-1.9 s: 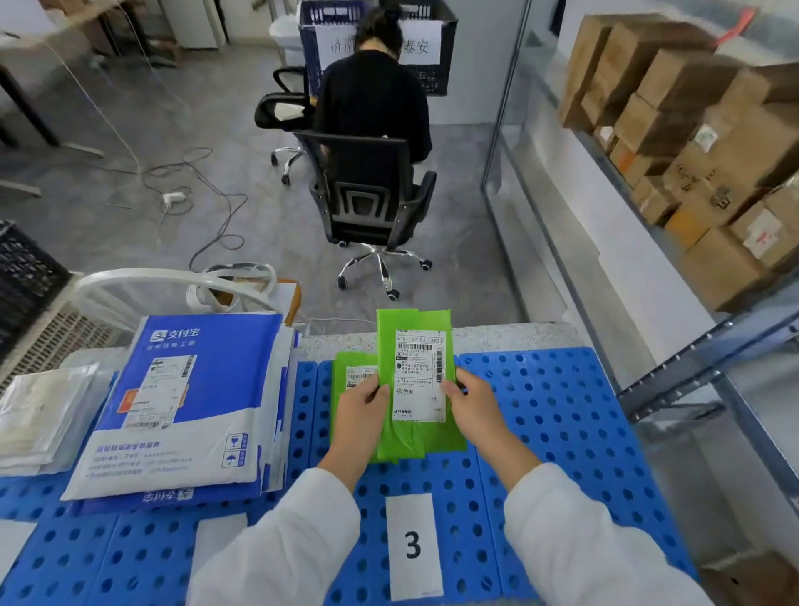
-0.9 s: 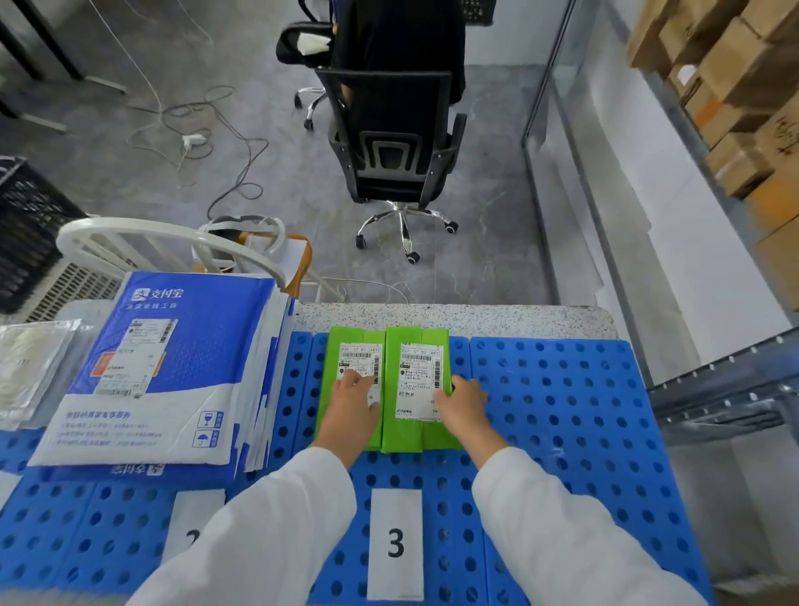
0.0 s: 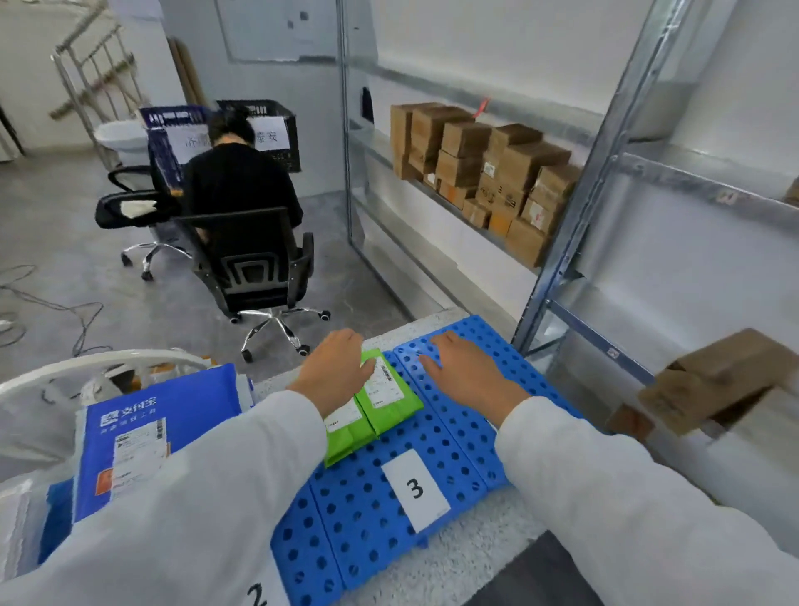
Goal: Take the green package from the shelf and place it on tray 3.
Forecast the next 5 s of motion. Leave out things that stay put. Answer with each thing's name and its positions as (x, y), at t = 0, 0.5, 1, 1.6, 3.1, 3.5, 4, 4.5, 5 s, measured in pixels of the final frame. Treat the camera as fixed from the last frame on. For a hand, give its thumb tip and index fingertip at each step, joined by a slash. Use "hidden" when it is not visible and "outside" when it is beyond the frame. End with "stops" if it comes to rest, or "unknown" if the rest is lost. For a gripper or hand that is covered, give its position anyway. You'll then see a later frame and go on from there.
left hand: (374, 353)/(360, 342) (624, 372)/(601, 334) outside unknown
right hand: (421, 350)/(432, 339) (686, 386)/(697, 367) outside unknown

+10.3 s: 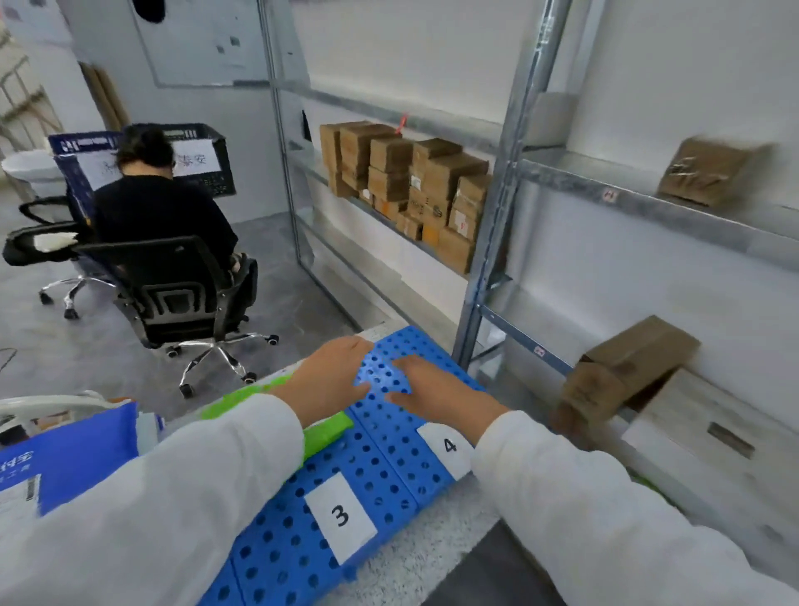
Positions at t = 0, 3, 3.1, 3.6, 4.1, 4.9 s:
green package with white label: hidden (612, 510) (610, 504) (606, 514) outside (419, 590)
left hand: (374, 377)/(374, 338) (597, 520)/(592, 511) (593, 517)/(588, 505) (584, 525)/(586, 525) outside outside
right hand: (384, 392)/(392, 362) (622, 521)/(620, 523) (622, 517)/(624, 521) (627, 529)/(621, 523) outside (470, 597)/(450, 547)

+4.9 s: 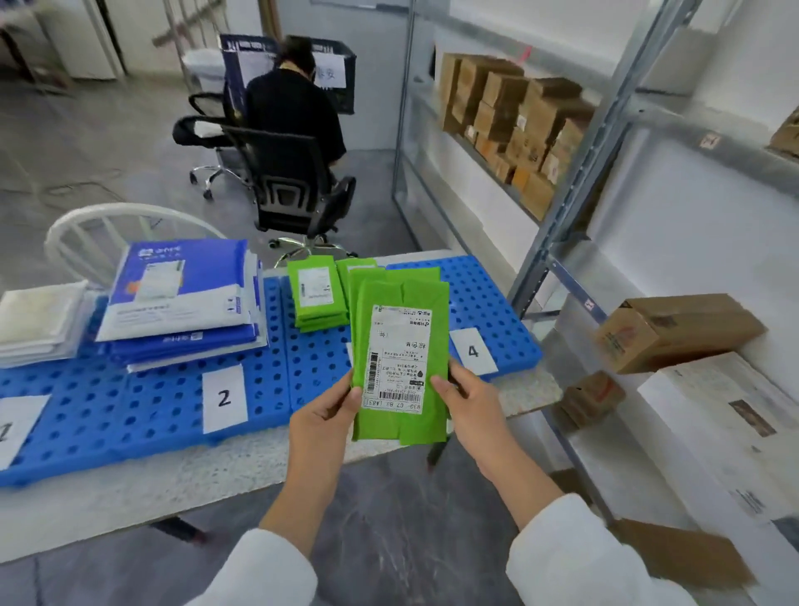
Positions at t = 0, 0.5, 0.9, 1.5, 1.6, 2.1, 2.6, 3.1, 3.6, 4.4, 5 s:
green package with white label: (399, 357) (329, 299) (350, 282) (367, 261) (365, 262) (365, 276) stops
left hand: (360, 392)/(357, 371) (296, 325)/(293, 317) (320, 296)/(316, 292) (348, 275)/(353, 279) (348, 278)/(351, 287) (348, 285)/(342, 284) (336, 270)/(333, 268) (350, 237)/(357, 222) (457, 284)/(474, 253) outside outside
right hand: (434, 378)/(431, 348) (357, 305)/(370, 294) (371, 291)/(373, 276) (385, 262)/(385, 262) (384, 264)/(383, 265) (383, 276)/(383, 280) (388, 272)/(389, 274) (404, 257)/(417, 250) (520, 333)/(542, 316) outside outside

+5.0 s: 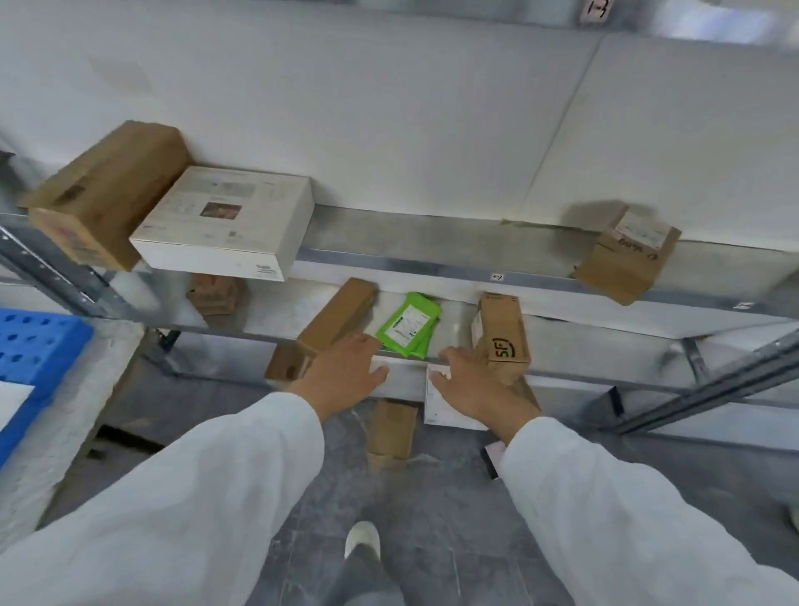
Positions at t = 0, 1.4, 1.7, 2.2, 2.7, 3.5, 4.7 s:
green package with white label: (408, 325) (413, 332) (406, 345) (391, 356) (418, 427) outside outside
left hand: (387, 364)/(381, 342) (391, 340)/(390, 349) (390, 354)/(388, 364) (373, 376)/(378, 379) (380, 465)/(380, 448) outside outside
right hand: (435, 369)/(442, 357) (414, 347)/(426, 346) (412, 363)/(428, 355) (405, 374)/(404, 365) (437, 467)/(437, 442) outside outside

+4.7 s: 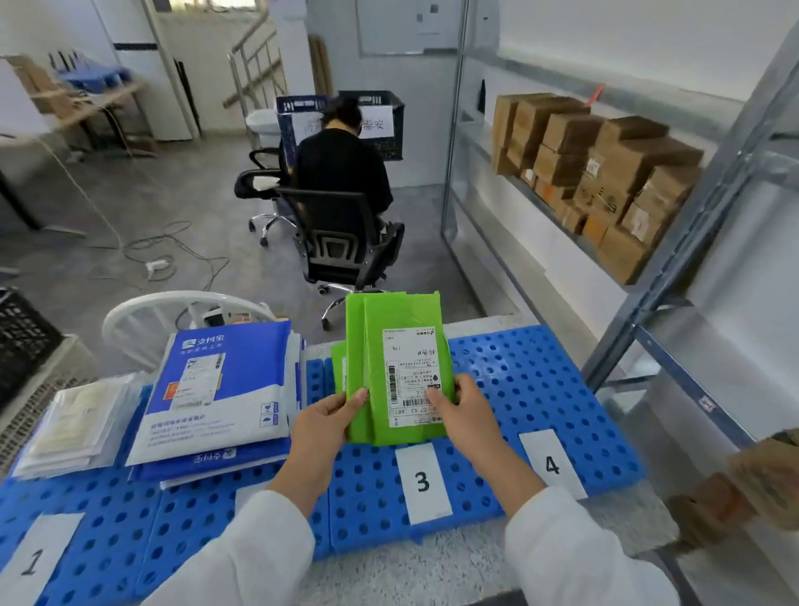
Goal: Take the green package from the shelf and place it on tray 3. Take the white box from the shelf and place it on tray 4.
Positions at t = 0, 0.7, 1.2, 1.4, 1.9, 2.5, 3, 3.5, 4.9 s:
green package with white label: (406, 369) (426, 357) (416, 368) (417, 371) (417, 371) (417, 371) hidden hidden hidden
green package with white label: (356, 369) (354, 368) (360, 380) (364, 383) (364, 383) (364, 383) hidden hidden hidden
left hand: (365, 387)/(357, 390) (346, 374)/(345, 380) (352, 379)/(338, 381) (348, 367)/(326, 363) (364, 295)/(359, 269) (570, 298)/(598, 222) unknown
right hand: (430, 385)/(436, 380) (447, 359)/(451, 359) (430, 372)/(441, 365) (440, 356)/(443, 350) (427, 290)/(432, 274) (732, 326)/(748, 295) unknown

